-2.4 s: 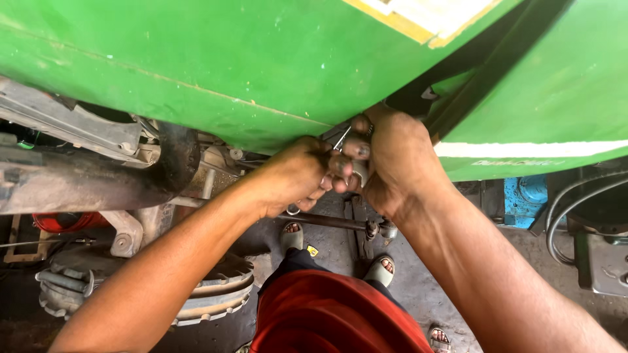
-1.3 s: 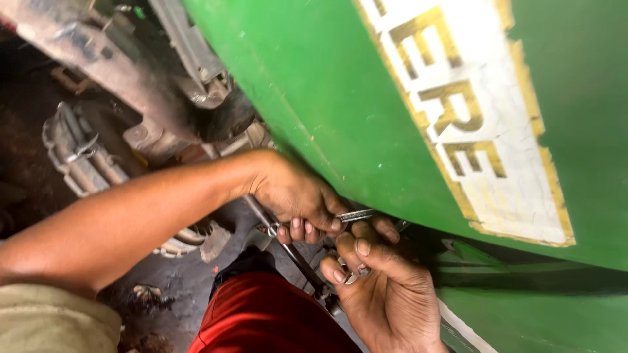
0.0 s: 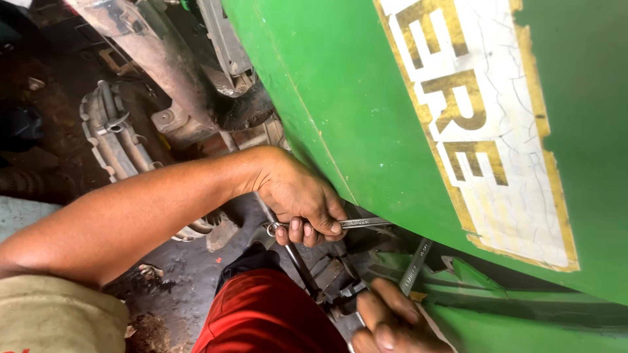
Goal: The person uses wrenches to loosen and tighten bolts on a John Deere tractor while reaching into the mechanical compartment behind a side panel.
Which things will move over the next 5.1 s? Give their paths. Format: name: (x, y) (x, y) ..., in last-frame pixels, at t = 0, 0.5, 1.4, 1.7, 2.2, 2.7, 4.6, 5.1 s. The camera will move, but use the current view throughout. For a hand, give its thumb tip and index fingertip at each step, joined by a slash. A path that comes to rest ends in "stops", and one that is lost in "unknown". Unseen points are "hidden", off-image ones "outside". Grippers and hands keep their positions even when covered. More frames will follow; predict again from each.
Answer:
double-ended ring wrench: (339, 225) (357, 226) (340, 242) (385, 278) (384, 278) (408, 287) (387, 288) (371, 275)
combination wrench: (410, 277) (431, 277) (356, 311) outside outside outside hidden outside
left hand: (339, 239)/(318, 237) (354, 225)/(350, 246) (351, 237)/(349, 258) (385, 289)/(389, 307) (394, 284)/(393, 308) (407, 284)/(407, 315) (388, 290)/(388, 314) (382, 259)/(383, 296)
right hand: (381, 331)/(395, 314) (438, 284)/(397, 284) (346, 323)/(321, 318) outside outside outside unknown

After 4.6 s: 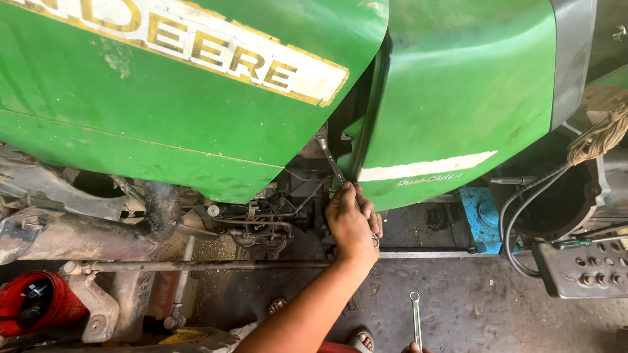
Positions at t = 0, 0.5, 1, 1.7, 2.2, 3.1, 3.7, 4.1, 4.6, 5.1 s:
double-ended ring wrench: (345, 184) (332, 189) (312, 178) (354, 173) (326, 199) (314, 218) (325, 214) (360, 250) (392, 287) (390, 293)
combination wrench: hidden (418, 281) (386, 224) (430, 262) (408, 296) (386, 258) (317, 240) (316, 258) (322, 190) (315, 172)
left hand: (347, 184)/(361, 192) (326, 175)/(348, 189) (302, 173)/(315, 195) (351, 164)/(369, 183) (324, 192)/(337, 210) (317, 218)/(328, 221) (315, 230)/(322, 243) (316, 236)/(320, 256) (324, 179)/(335, 172) (318, 172)/(323, 151)

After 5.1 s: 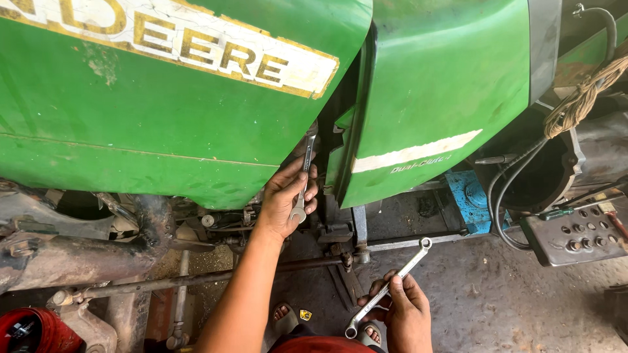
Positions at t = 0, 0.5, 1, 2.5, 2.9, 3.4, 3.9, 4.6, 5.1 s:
double-ended ring wrench: (389, 287) (391, 291) (400, 286) (286, 180) (311, 184) (318, 180) (331, 165) (342, 165) (363, 147)
combination wrench: (304, 176) (304, 173) (303, 172) (304, 157) (303, 172) (306, 173) (317, 175) (316, 173) (311, 159)
left hand: (307, 176)/(310, 156) (305, 176)/(315, 152) (300, 165)/(311, 151) (289, 163)/(311, 161) (305, 169)/(314, 171) (307, 167)/(314, 164) (313, 164)/(322, 160) (308, 165)/(324, 166) (308, 156)/(310, 165)
right hand: (397, 274)/(384, 280) (398, 282)/(386, 285) (404, 278)/(393, 280) (291, 163)/(283, 167) (307, 172)/(299, 185) (316, 166)/(303, 187) (329, 173)/(327, 177) (344, 184)/(366, 176) (372, 173)/(387, 161)

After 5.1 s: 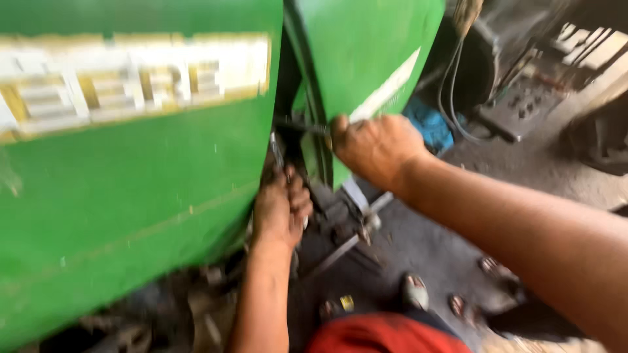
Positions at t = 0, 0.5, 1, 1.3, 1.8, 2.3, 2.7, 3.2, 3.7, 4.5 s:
double-ended ring wrench: (329, 131) (338, 168) (423, 174) outside outside outside outside hidden hidden hidden
combination wrench: (285, 172) (289, 189) (290, 203) (295, 193) (302, 200) (302, 191) (298, 194) (298, 193) (312, 180) (298, 169)
double open-ended wrench: outside outside outside outside outside outside outside (394, 281) (404, 266) (300, 167)
left hand: (280, 170)/(288, 177) (279, 180)/(295, 182) (280, 196)/(297, 193) (283, 184)/(302, 186) (288, 190)/(307, 193) (289, 181)/(307, 186) (285, 180)/(301, 186) (290, 179)/(309, 184) (290, 174)/(317, 171) (298, 179)/(293, 174)
right hand: (350, 150)/(356, 132) (348, 171)/(369, 184) (436, 188)/(430, 187) (439, 5)/outside outside outside outside (374, 260)/(374, 271) (390, 248)/(382, 274) (300, 161)/(293, 166)

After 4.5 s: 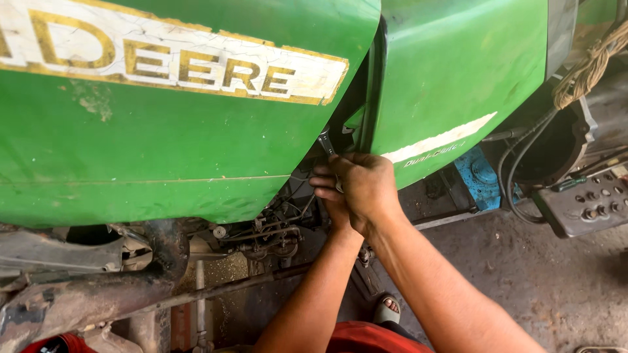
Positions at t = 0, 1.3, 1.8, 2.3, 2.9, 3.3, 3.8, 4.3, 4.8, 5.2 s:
combination wrench: (332, 162) (331, 209) (314, 216) (309, 220) (311, 222) (311, 191) (324, 180) (326, 188) (295, 176) (314, 177)
double open-ended wrench: (334, 162) (343, 140) (331, 128) (336, 129) (343, 136) (324, 170) (323, 230) (384, 255) (388, 279) (365, 254)
left hand: (328, 170)/(325, 164) (329, 175)/(336, 177) (321, 175)/(319, 185) (313, 175)/(316, 190) (315, 181)/(311, 197) (308, 177)/(313, 193) (316, 168)/(334, 179) (313, 174)/(333, 186) (290, 171)/(311, 179) (309, 169)/(330, 173)
right hand: (336, 157)/(328, 159) (331, 167)/(341, 167) (322, 173)/(330, 170) (321, 165)/(329, 168) (309, 171)/(313, 171) (318, 164)/(310, 169) (324, 235)/(321, 247) (388, 261)/(382, 262) (397, 284)/(395, 291) (374, 253)/(365, 259)

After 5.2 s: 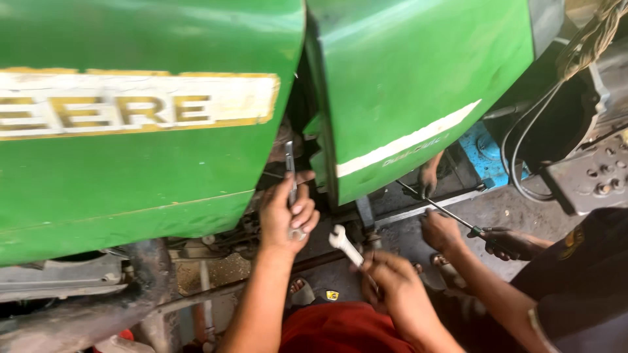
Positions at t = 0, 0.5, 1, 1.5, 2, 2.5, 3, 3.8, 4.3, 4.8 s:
double-ended ring wrench: hidden hidden hidden hidden hidden hidden outside outside (320, 308) (275, 302)
combination wrench: (292, 186) (291, 195) (286, 193) (284, 193) (285, 197) (288, 206) (282, 210) (295, 198) (300, 194) (295, 182)
double open-ended wrench: (357, 260) (281, 179) (294, 161) (299, 166) (289, 155) hidden hidden (295, 176) stops
left hand: (286, 178)/(310, 180) (280, 181)/(292, 192) (278, 177)/(291, 188) (277, 175)/(289, 169) (279, 166)/(291, 167) (266, 160)/(277, 157) (281, 131)/(292, 131) (276, 139)/(284, 141) (283, 135)/(290, 139) (283, 133)/(289, 139)
right hand: (362, 264)/(353, 271) (280, 176)/(274, 179) (294, 157)/(282, 174) (307, 171)/(299, 160) (293, 172)/(296, 146) (291, 182)/(288, 154) (293, 202)/(288, 158) outside (328, 322)/(316, 313) (273, 309)/(262, 309)

